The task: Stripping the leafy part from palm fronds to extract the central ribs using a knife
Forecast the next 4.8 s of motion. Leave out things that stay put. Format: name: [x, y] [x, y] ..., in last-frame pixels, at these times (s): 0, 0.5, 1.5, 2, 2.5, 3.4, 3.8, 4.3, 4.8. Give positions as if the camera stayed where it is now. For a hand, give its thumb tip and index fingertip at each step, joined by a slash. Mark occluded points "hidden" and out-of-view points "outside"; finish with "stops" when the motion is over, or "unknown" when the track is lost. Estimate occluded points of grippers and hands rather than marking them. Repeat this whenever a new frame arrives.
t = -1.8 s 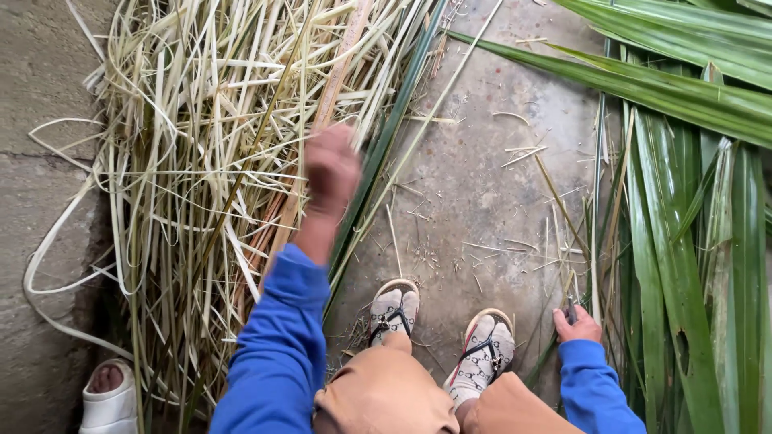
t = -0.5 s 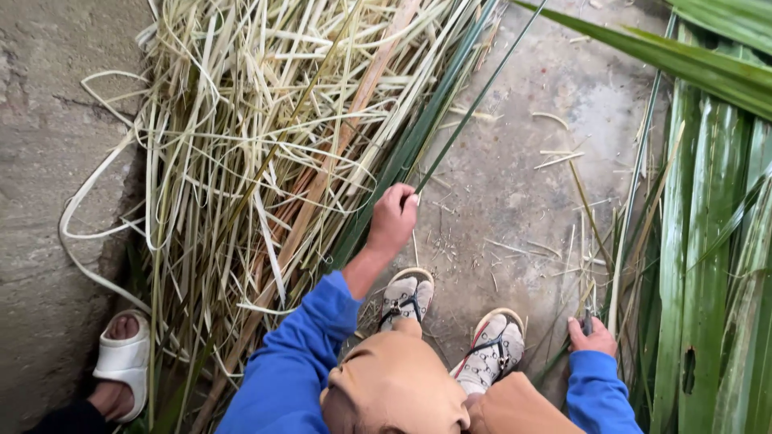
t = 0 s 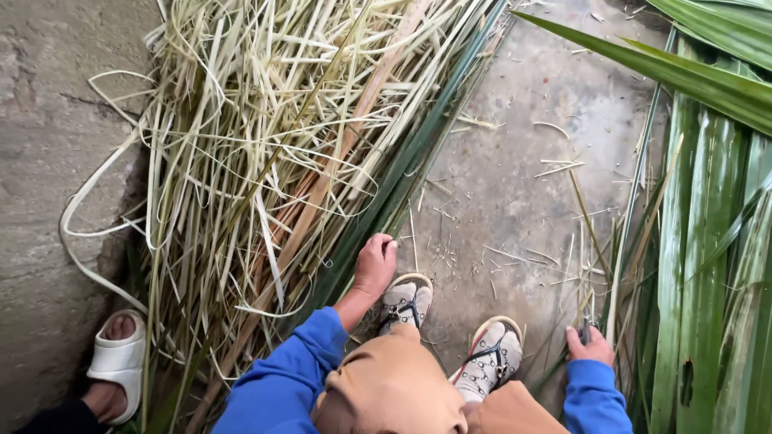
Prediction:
thin dark green palm strip: [440, 142] [473, 154] [433, 160] [432, 134] stops
bunch of thin pale green palm strips: hidden hidden [418, 186] [417, 188] [435, 161] [480, 172] [487, 166] [493, 155] [498, 151]
left hand: [393, 246]/[391, 243] [380, 272]/[384, 273] [364, 296]/[363, 295] [348, 308]/[344, 306] [385, 281]/[378, 269] [400, 249]/[399, 247] [416, 249]/[411, 245] [442, 225]/[437, 222] [453, 209]/[444, 206]

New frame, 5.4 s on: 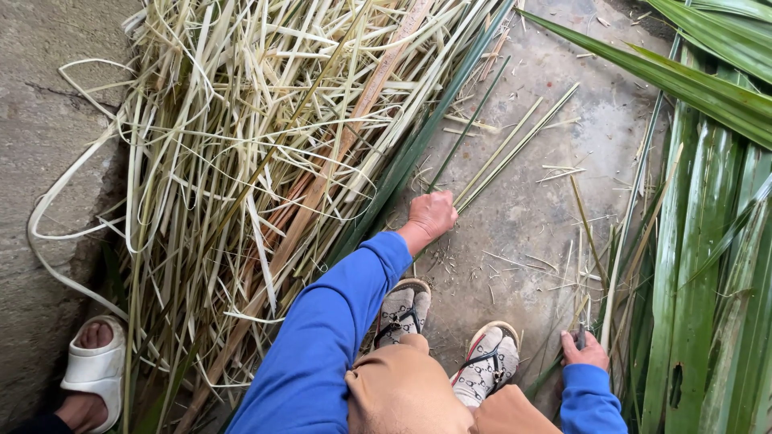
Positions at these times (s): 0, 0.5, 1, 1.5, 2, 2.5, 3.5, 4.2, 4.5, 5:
knife with wooden handle: [581, 335] [582, 333] [583, 333] [598, 329] [517, 267] [524, 296] [537, 301] [543, 301] [549, 301] [571, 298]
thin dark green palm strip: [461, 137] [461, 137] [461, 137] [461, 137] [461, 137] [461, 137] [462, 132] [501, 150] stops
bunch of thin pale green palm strips: [504, 154] [517, 142] [511, 149] [509, 148] [514, 145] [515, 150] [497, 154] [508, 149] stops
left hand: [450, 207]/[442, 207] [466, 190]/[460, 191] [454, 201]/[449, 195] [453, 207]/[445, 201] [463, 214]/[453, 211] [449, 223]/[444, 227] [428, 199]/[420, 193] [447, 211]/[442, 213] [451, 204]/[446, 208] [452, 205]/[447, 203]
right hand: [567, 334]/[568, 342] [567, 333]/[569, 341] [568, 334]/[570, 341] [585, 326]/[587, 335] [509, 274]/[513, 264] [513, 299]/[517, 295] [523, 302]/[530, 300] [535, 303]/[535, 299] [539, 303]/[541, 299] [562, 297]/[564, 292]

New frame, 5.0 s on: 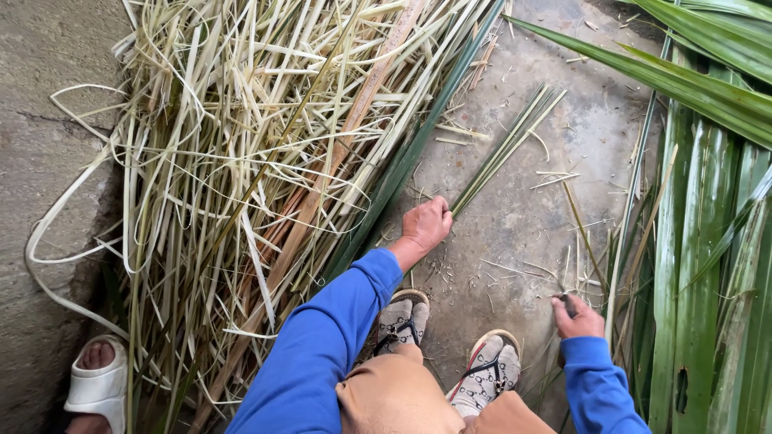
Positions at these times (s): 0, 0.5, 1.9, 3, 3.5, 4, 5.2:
knife with wooden handle: [567, 303] [609, 315] [614, 361] [575, 402] outside [629, 416] [608, 387]
long pale palm rib: [636, 175] [643, 156] [657, 168] [622, 115] [668, 158] [694, 162] [720, 209]
thin dark green palm strip: [493, 160] [486, 200] stops
bunch of thin pale green palm strips: [501, 158] [496, 195] stops
left hand: [445, 214]/[440, 212] [427, 234]/[426, 232] [545, 285]/[548, 279] [579, 208]/[586, 214] [639, 239]/[674, 246] [656, 240]/[708, 241] [677, 245]/[718, 245]
right hand: [558, 301]/[560, 296] [594, 314]/[605, 319] [597, 331]/[600, 332] [607, 400]/[558, 368] outside outside/[613, 423] [606, 427]/outside

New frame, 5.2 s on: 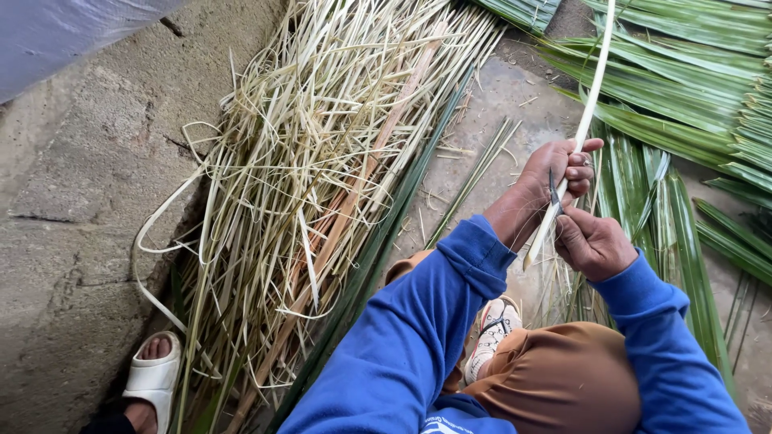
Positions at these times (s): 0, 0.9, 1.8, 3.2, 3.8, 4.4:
knife with wooden handle: [556, 205] [548, 246] hidden [555, 244] [535, 225] [517, 224]
long pale palm rib: [587, 117] [564, 110] [525, 106] [515, 123] [523, 122] [516, 109]
short pale rib shaving: hidden hidden [578, 263] [515, 202] [431, 149] hidden
left hand: [578, 144]/[595, 140] [550, 137]/[577, 140] [517, 145]/[539, 157] [513, 215]/[513, 207] [421, 150]/[415, 141] [469, 243]/[464, 230]
right hand: [559, 225]/[556, 241] [551, 211]/[548, 268] [542, 259]/[557, 270] [535, 209]/[538, 227] [509, 197]/[512, 200] [487, 194]/[495, 198]

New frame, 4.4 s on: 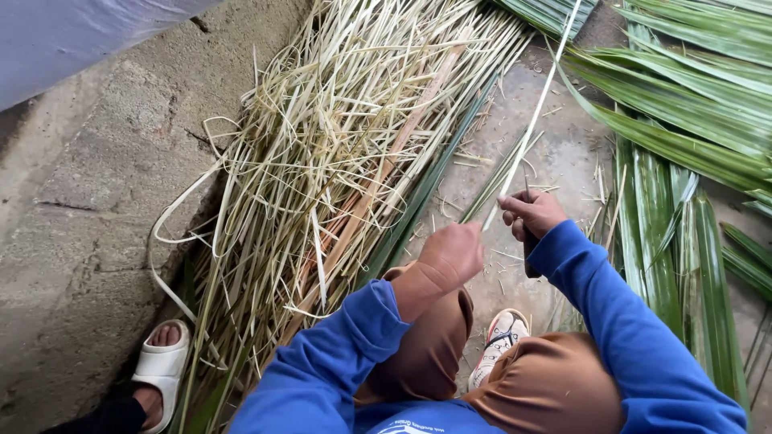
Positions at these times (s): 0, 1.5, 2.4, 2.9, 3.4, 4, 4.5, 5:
knife with wooden handle: [530, 231] [523, 266] [526, 253] [545, 224] [580, 205] [521, 264] stops
long pale palm rib: [537, 115] [604, 115] [557, 117] [567, 120] [585, 132] [571, 110] [566, 115] [559, 117]
left hand: [479, 247]/[475, 234] [484, 212]/[484, 226] [483, 212]/[487, 229] [487, 221]/[489, 237] [467, 245]/[468, 257] [469, 212]/[475, 231] stops
right hand: [501, 199]/[508, 204] [505, 219]/[497, 208] [504, 203]/[500, 197] [530, 176]/[526, 174] [576, 156]/[575, 159] [489, 213]/[482, 210] [495, 213]/[486, 211] [487, 218]/[480, 216]

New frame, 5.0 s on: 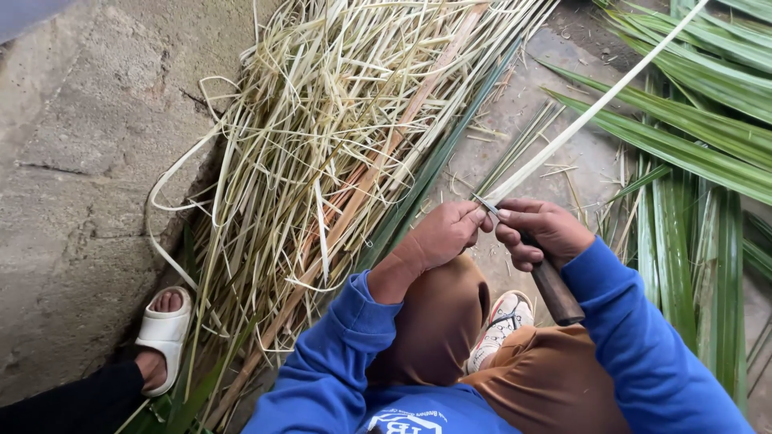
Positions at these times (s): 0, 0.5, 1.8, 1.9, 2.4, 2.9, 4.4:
knife with wooden handle: [542, 268] [566, 235] [555, 177] [557, 172] [571, 163] [548, 181] [508, 219]
long pale palm rib: [600, 104] [600, 112] [528, 127] [532, 130] [528, 146] [543, 128] [532, 124]
left hand: [480, 208]/[487, 230] [482, 219]/[486, 239] [386, 297]/[391, 311] [374, 310]/[378, 326] [326, 352]/[330, 365] [342, 249]/[337, 228] [423, 244]/[427, 249]
right hand: [505, 212]/[497, 209] [541, 178]/[538, 179] [546, 123]/[531, 123] [548, 122]/[531, 121] [567, 116]/[557, 115] [547, 127]/[546, 128] [494, 180]/[493, 180]

